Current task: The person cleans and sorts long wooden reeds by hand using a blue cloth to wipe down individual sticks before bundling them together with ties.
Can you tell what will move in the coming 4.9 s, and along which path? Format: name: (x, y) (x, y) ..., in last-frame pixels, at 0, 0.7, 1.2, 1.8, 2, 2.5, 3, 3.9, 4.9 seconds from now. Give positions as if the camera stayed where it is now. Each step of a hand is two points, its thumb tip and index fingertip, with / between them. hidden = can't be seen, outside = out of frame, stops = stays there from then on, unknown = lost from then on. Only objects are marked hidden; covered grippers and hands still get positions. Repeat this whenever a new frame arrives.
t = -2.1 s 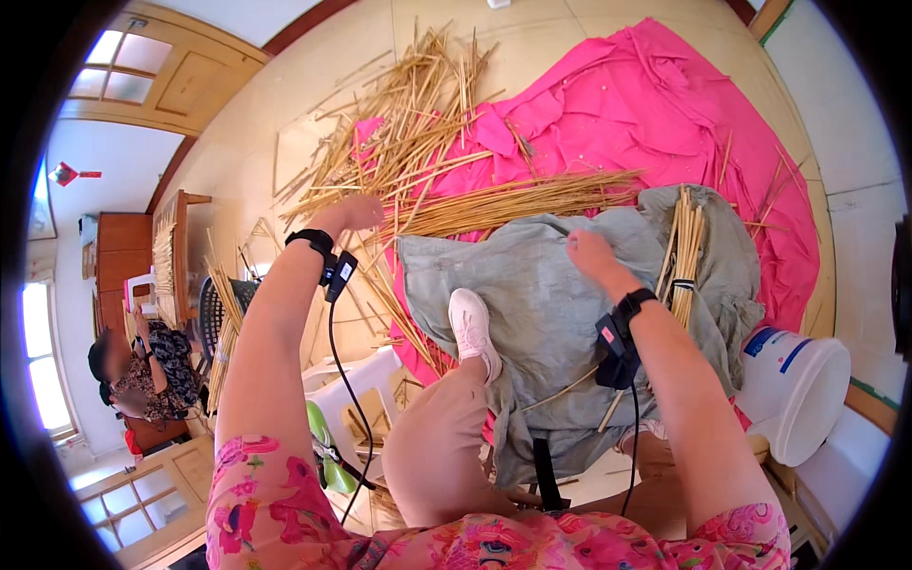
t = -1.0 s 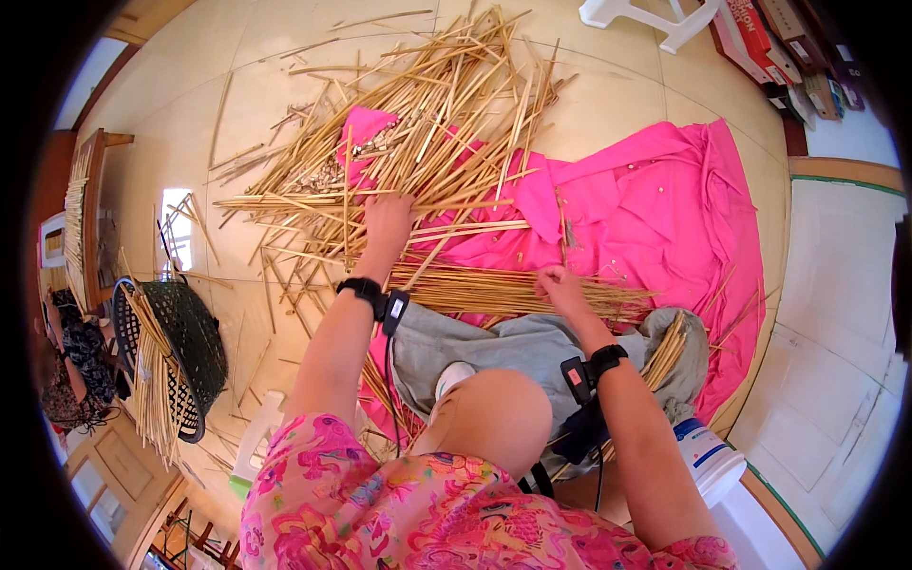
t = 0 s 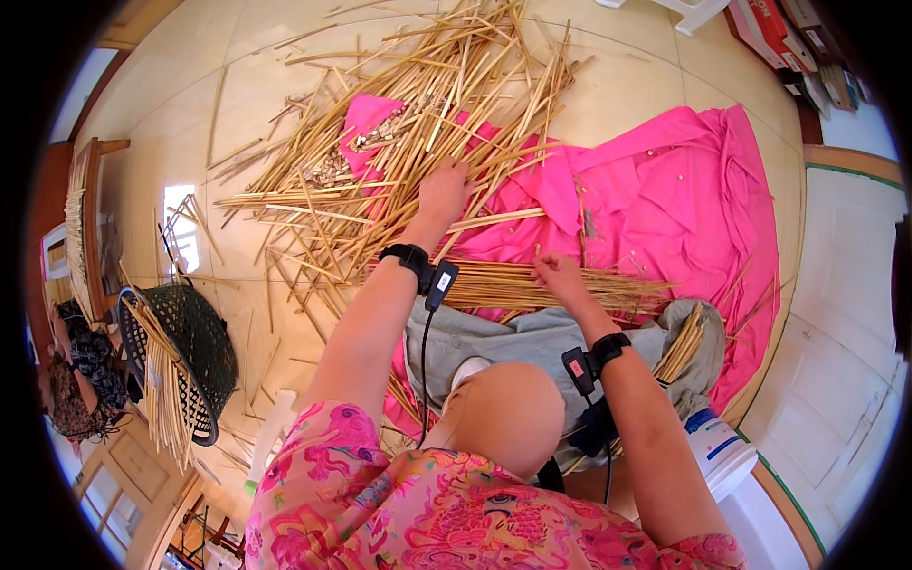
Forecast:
small bunch of long reeds: (477, 168) (605, 229) (661, 225) (453, 193) (450, 195) (562, 173) (597, 233) (588, 233) (588, 236)
single long reed: hidden hidden (409, 190) (331, 88) (324, 125) (513, 144) hidden hidden hidden
left hand: (475, 182)/(463, 174) (500, 253)/(498, 232) (411, 200)/(402, 198) (340, 84)/(340, 85) (327, 114)/(328, 113) (522, 148)/(523, 150) (312, 191)/(305, 187) (296, 213)/(294, 200) (288, 217)/(284, 201)
right hand: (536, 263)/(535, 265) (585, 203)/(556, 205) (627, 200)/(612, 215) (471, 237)/(489, 234) (471, 246)/(483, 244) (522, 199)/(506, 201) (581, 229)/(574, 248) (569, 245)/(564, 260) (570, 245)/(564, 261)

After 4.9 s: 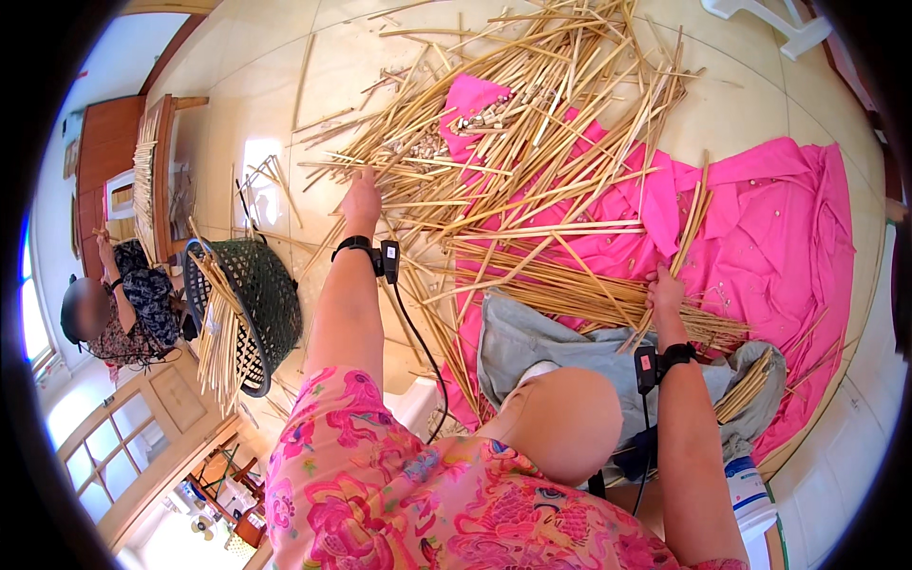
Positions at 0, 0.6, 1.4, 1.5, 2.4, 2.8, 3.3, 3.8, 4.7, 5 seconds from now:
handful of long reeds: hidden hidden hidden hidden (368, 118) (337, 129) (442, 29) (565, 39) (391, 81) (383, 62)
left hand: (376, 189)/(373, 173) (353, 175)/(348, 172) (481, 86)/(473, 81) (465, 104)/(457, 102) (370, 149)/(364, 142) (341, 153)/(335, 156) (444, 46)/(433, 49) (569, 71)/(555, 63) (402, 122)/(412, 121) (400, 93)/(417, 95)

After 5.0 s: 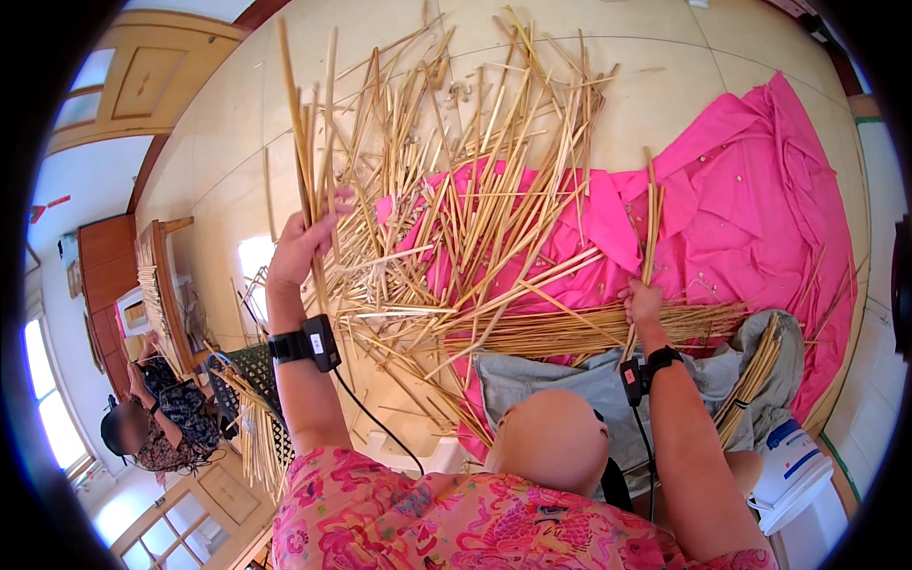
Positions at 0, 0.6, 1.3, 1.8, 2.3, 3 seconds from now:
small bunch of long reeds: (648, 254) (648, 251) (648, 248) (649, 251) (648, 249) (678, 246)
handful of long reeds: (311, 192) (438, 123) (326, 122) (357, 144) (350, 260) (648, 216)
left hand: (333, 216)/(349, 211) (450, 149)/(432, 145) (342, 141)/(338, 143) (366, 171)/(354, 174) (369, 263)/(377, 250) (651, 247)/(648, 240)
right hand: (631, 277)/(624, 294) (631, 276)/(624, 294) (630, 277)/(623, 295) (631, 277)/(625, 294) (631, 275)/(623, 293) (649, 241)/(645, 241)

